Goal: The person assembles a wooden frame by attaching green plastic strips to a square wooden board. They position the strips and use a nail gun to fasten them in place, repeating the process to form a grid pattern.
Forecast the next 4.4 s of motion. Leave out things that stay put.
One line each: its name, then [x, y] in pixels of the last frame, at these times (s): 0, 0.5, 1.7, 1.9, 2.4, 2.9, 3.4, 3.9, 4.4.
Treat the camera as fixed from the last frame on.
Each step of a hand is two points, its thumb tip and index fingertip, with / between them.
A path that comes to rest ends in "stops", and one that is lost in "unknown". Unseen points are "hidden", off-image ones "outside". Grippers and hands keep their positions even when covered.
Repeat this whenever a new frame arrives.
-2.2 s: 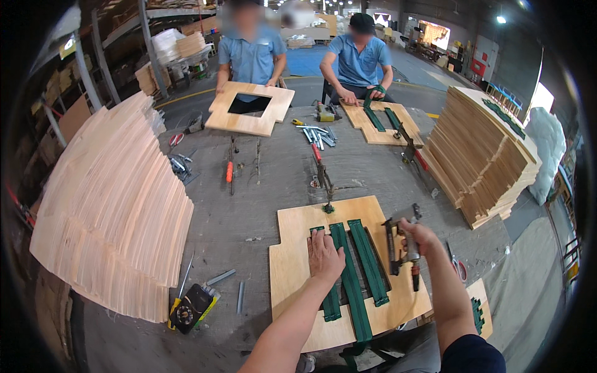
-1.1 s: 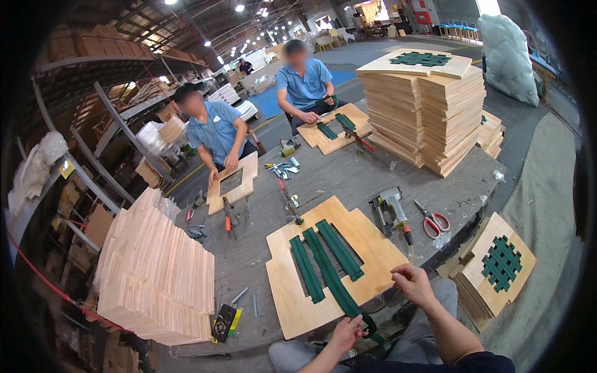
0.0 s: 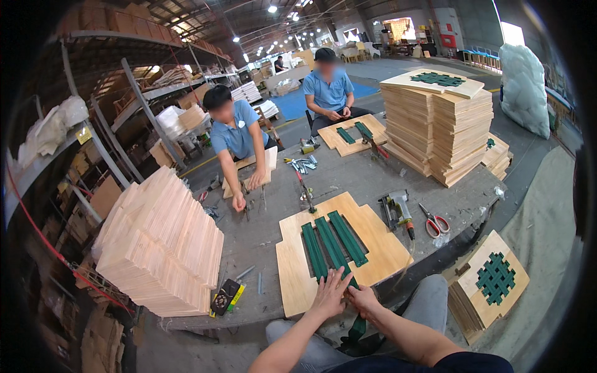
long green webbing strap: [349, 283] [352, 291] [355, 298] [356, 298] [356, 301] [356, 295] [355, 297] [355, 292] [351, 290]
left hand: [344, 298]/[350, 273] [345, 297]/[354, 275] [346, 299]/[356, 282] [347, 298]/[357, 281] [348, 298]/[357, 284] [357, 318]/[361, 305] [355, 301]/[365, 305] [360, 296]/[368, 306] [361, 300]/[368, 309]
right hand: [349, 286]/[346, 291] [355, 299]/[353, 308] [359, 307]/[357, 317] [360, 307]/[358, 316] [360, 310]/[359, 320] [361, 312]/[365, 314] [359, 314]/[362, 313] [374, 321]/[373, 317] [394, 210]/[406, 210]

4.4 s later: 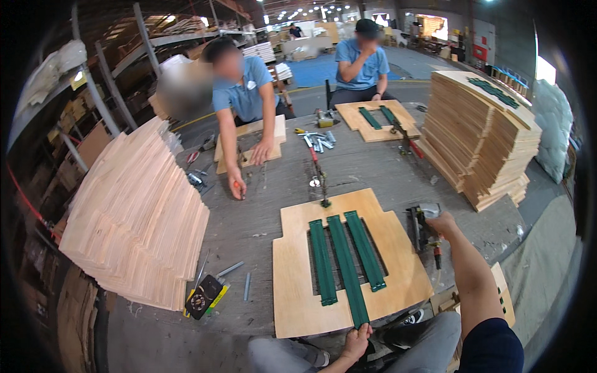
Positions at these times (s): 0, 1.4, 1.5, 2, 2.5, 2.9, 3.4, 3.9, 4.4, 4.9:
pneumatic staple gun: [424, 227] [381, 305] [378, 305] [369, 308] [405, 306] [404, 305] [390, 304] [377, 301] [371, 303] [414, 300]
long green webbing strap: [357, 306] [369, 308] [369, 307] [365, 286] [362, 305] [355, 318] [345, 305] [345, 305] [347, 307] [344, 321]
left hand: [366, 321]/[371, 330] [375, 319]/[378, 328] [376, 319]/[378, 327] [375, 320]/[379, 323] [370, 317]/[377, 325] [356, 304]/[347, 308] [344, 259]/[351, 263] [346, 259]/[354, 263] [347, 258]/[353, 261] [368, 283]/[358, 281]
right hand: [424, 220]/[435, 223] [369, 305]/[374, 303] [367, 306]/[373, 307] [356, 310]/[365, 306] [392, 299]/[398, 295] [391, 299]/[398, 293] [376, 303]/[382, 306] [364, 301]/[371, 301] [358, 303]/[365, 301] [413, 279]/[412, 283]

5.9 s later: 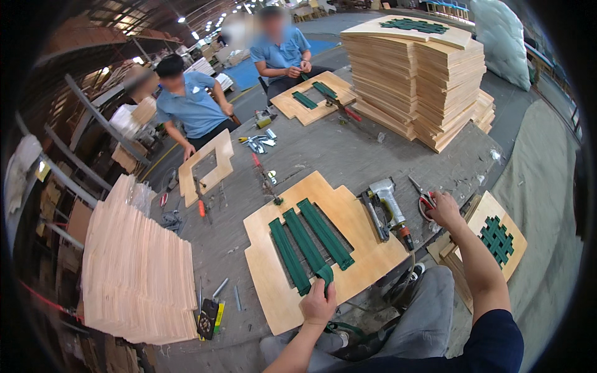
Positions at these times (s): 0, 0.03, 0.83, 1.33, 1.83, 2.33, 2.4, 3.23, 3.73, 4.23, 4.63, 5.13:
pneumatic staple gun: [385, 207] [385, 207] [385, 207] [385, 207] [385, 207] [380, 205] [382, 203] [399, 196] [408, 192] stops
red-handled scissors: [424, 199] [425, 199] [362, 266] [352, 265] [355, 235] [434, 200] stops
long green webbing strap: [325, 278] [324, 278] [316, 297] [315, 299] [291, 303] [320, 346] [322, 343] [289, 276] [296, 277] [301, 280] [287, 281] [329, 333]
red-handled toggle clamp: [267, 179] [267, 179] [267, 179] [267, 179] [267, 179] [267, 179] [267, 179] [267, 179] [286, 174] [262, 160] stops
left hand: [333, 284]/[326, 282] [333, 283]/[326, 282] [304, 257]/[308, 264] [308, 261]/[312, 267] [278, 284]/[287, 284] [309, 342]/[315, 333] [310, 336]/[318, 330] [264, 228]/[262, 221] [285, 237]/[279, 222] [283, 233]/[279, 221] [261, 236]/[266, 230] [328, 320]/[333, 316]
right hand: [428, 209]/[435, 196] [429, 210]/[435, 196] [373, 275]/[368, 253] [362, 272]/[355, 255] [363, 247]/[365, 231] [386, 208]/[397, 199] [387, 206]/[398, 197] [312, 168]/[316, 161] [254, 156]/[262, 156] [243, 130]/[249, 140] [375, 224]/[376, 216] [400, 250]/[407, 241]

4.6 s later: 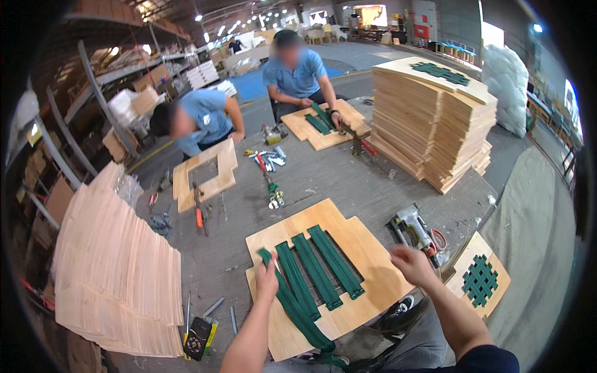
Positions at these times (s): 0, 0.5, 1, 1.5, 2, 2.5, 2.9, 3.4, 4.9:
wooden frame board with green strips: [323, 271] [324, 271] [326, 267] [312, 281] [323, 277] [330, 277] [328, 277] [326, 276] [328, 283]
long green webbing strap: [292, 308] [331, 361] [340, 344] [300, 371] [281, 366] [310, 371] [311, 370] [311, 368] [282, 349]
left hand: [271, 259]/[275, 253] [332, 349]/[337, 345] [315, 320]/[325, 321] [287, 350]/[287, 341] [260, 344]/[270, 331] [291, 353]/[277, 341] [294, 355]/[284, 338] [292, 352]/[279, 338] [281, 304]/[276, 290]
right hand: [392, 260]/[392, 252] [406, 285]/[411, 278] [414, 275]/[410, 280] [426, 267]/[395, 280] [385, 296]/[371, 284] [364, 311]/[357, 311] [363, 314]/[357, 322] [364, 314]/[359, 320] [319, 254]/[307, 226]

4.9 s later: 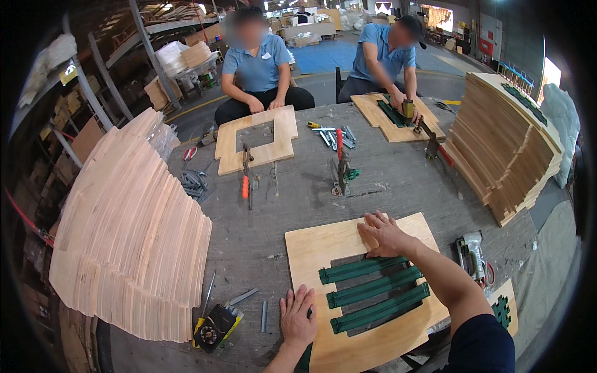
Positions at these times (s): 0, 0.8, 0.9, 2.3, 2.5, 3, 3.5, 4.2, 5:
long green webbing strap: [305, 358] [307, 351] [308, 349] hidden hidden outside [373, 369] [374, 369] [374, 333]
left hand: [314, 307]/[312, 290] [314, 308]/[311, 291] [315, 308]/[313, 292] [320, 345]/[308, 332] [322, 347]/[311, 335] outside/[364, 366] outside/[353, 345] [366, 348]/[367, 342] [367, 300]/[359, 297]
right hand: [368, 257]/[360, 223] [316, 129]/[319, 121] [318, 127]/[323, 119] [400, 313]/[411, 294] [400, 314]/[413, 294] [399, 341]/[391, 321] outside outside [387, 356]/[387, 342]

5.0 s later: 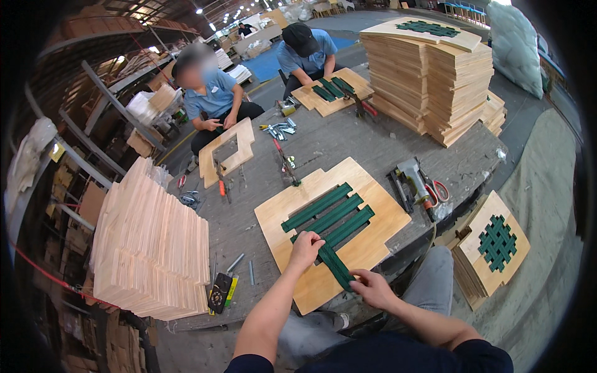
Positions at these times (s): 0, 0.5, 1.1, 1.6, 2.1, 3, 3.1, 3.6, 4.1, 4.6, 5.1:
long green webbing strap: [337, 267] [324, 242] [323, 242] [308, 226] [313, 245] [318, 240] [319, 238] [315, 234] [317, 234] [318, 239] [317, 240]
left hand: [324, 241]/[317, 240] [319, 237]/[318, 235] [305, 225]/[309, 210] [305, 222]/[300, 219] [303, 209]/[303, 211] [292, 205]/[294, 202] [295, 204]/[296, 200] [294, 206]/[292, 206] [295, 208]/[295, 210] [292, 208]/[292, 209] [295, 212]/[293, 207]
right hand: [352, 284]/[351, 273] [333, 230]/[320, 237] [329, 269]/[327, 268] [306, 229]/[305, 231] [317, 202]/[302, 211] [324, 287]/[321, 280] [326, 288]/[324, 281] [322, 261]/[318, 260] [326, 267]/[327, 265] [302, 207]/[304, 204] [299, 208]/[298, 205]

